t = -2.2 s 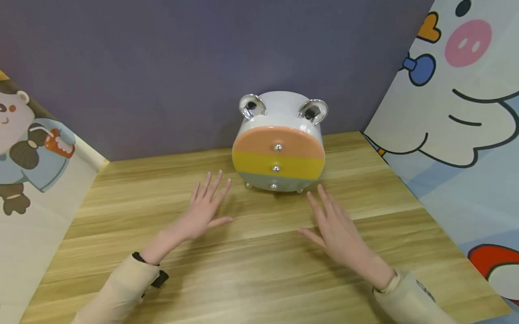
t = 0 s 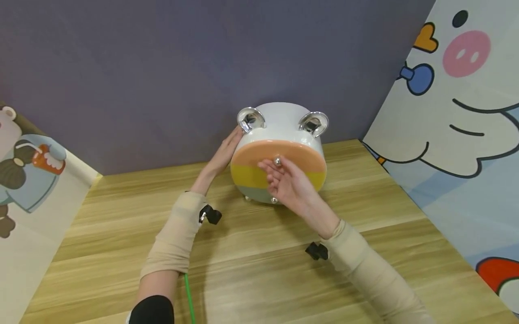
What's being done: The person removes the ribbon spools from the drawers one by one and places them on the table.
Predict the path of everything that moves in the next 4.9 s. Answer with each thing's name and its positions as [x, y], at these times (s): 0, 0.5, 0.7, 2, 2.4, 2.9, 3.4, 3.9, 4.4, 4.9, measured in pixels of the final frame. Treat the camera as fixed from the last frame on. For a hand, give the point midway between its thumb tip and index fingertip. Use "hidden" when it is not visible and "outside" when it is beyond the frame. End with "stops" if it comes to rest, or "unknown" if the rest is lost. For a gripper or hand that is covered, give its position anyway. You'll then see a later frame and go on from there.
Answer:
orange drawer with silver knob: [278, 155] [277, 161] [277, 164] [273, 197] stops
white spool of brown ribbon: hidden hidden [276, 182] [276, 182] [276, 182] [276, 182] [276, 182] [276, 181] [277, 179] [288, 168]
right hand: [275, 157] [274, 165] [275, 171] [266, 215] [259, 228] [294, 195] [283, 181] [279, 181] [279, 182] [291, 170]

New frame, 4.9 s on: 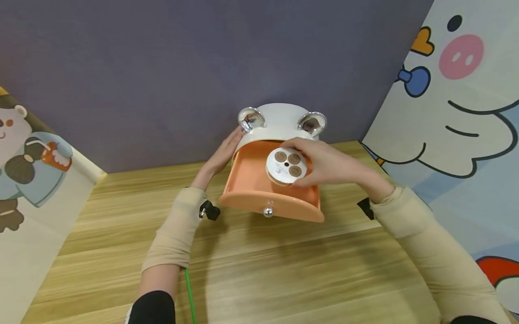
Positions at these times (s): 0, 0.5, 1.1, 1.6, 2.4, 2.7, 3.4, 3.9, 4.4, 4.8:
white spool of brown ribbon: [286, 166] [331, 158] [360, 194] [339, 216] [331, 223] [330, 224] [329, 226] [321, 231] stops
right hand: [289, 168] [331, 162] [363, 199] [342, 220] [333, 228] [332, 229] [332, 230] [332, 226] [300, 265] [262, 231]

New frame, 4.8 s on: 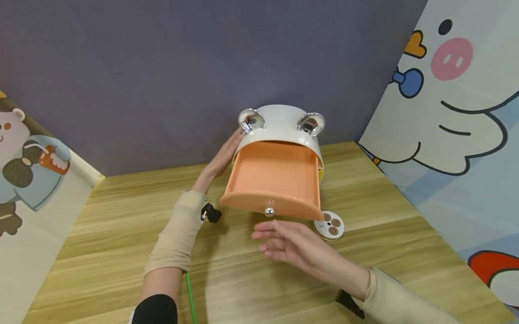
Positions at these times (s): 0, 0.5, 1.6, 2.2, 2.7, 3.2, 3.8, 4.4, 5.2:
orange drawer with silver knob: [272, 192] [272, 191] [278, 160] stops
yellow drawer with silver knob: hidden hidden [258, 177] [258, 177] [258, 177] [258, 177] [275, 176] [277, 182] [278, 195]
right hand: [265, 230] [264, 215] [276, 168] [276, 159] [277, 172] [277, 183] [273, 181] [273, 189] [274, 209]

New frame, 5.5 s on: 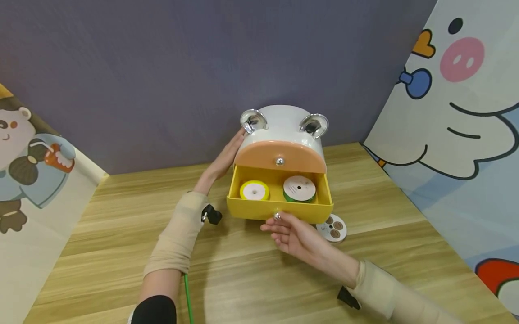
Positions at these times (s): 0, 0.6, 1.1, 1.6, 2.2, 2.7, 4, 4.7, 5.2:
yellow drawer with silver knob: [279, 202] [277, 209] [274, 213] stops
yellow ribbon spool: [255, 191] [255, 191] [255, 191] [255, 191] [255, 191] [255, 191] [244, 204] [260, 194] [318, 182]
right hand: [275, 218] [274, 229] [268, 236] [267, 243] [262, 217] [251, 199] [255, 203] [272, 193] [325, 182]

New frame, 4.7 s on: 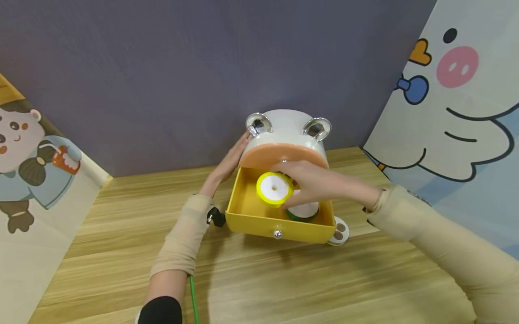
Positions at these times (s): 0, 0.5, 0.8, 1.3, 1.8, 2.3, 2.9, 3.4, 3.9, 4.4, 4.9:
yellow ribbon spool: [274, 189] [327, 178] [367, 181] [378, 213] [375, 229] [372, 233] stops
right hand: [278, 192] [329, 182] [372, 187] [382, 218] [380, 234] [378, 239] [378, 240] [382, 204] [327, 188] [300, 204] [297, 203]

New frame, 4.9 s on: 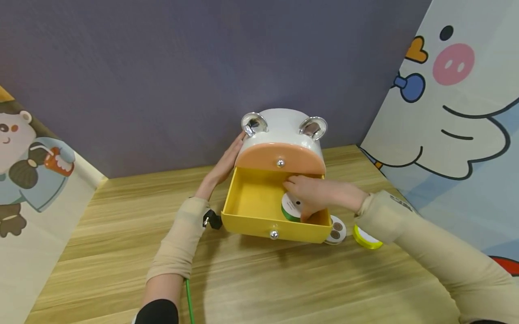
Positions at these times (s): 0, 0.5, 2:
green ribbon spool: [296, 206] [296, 206] [293, 190]
right hand: [293, 203] [300, 211] [295, 191]

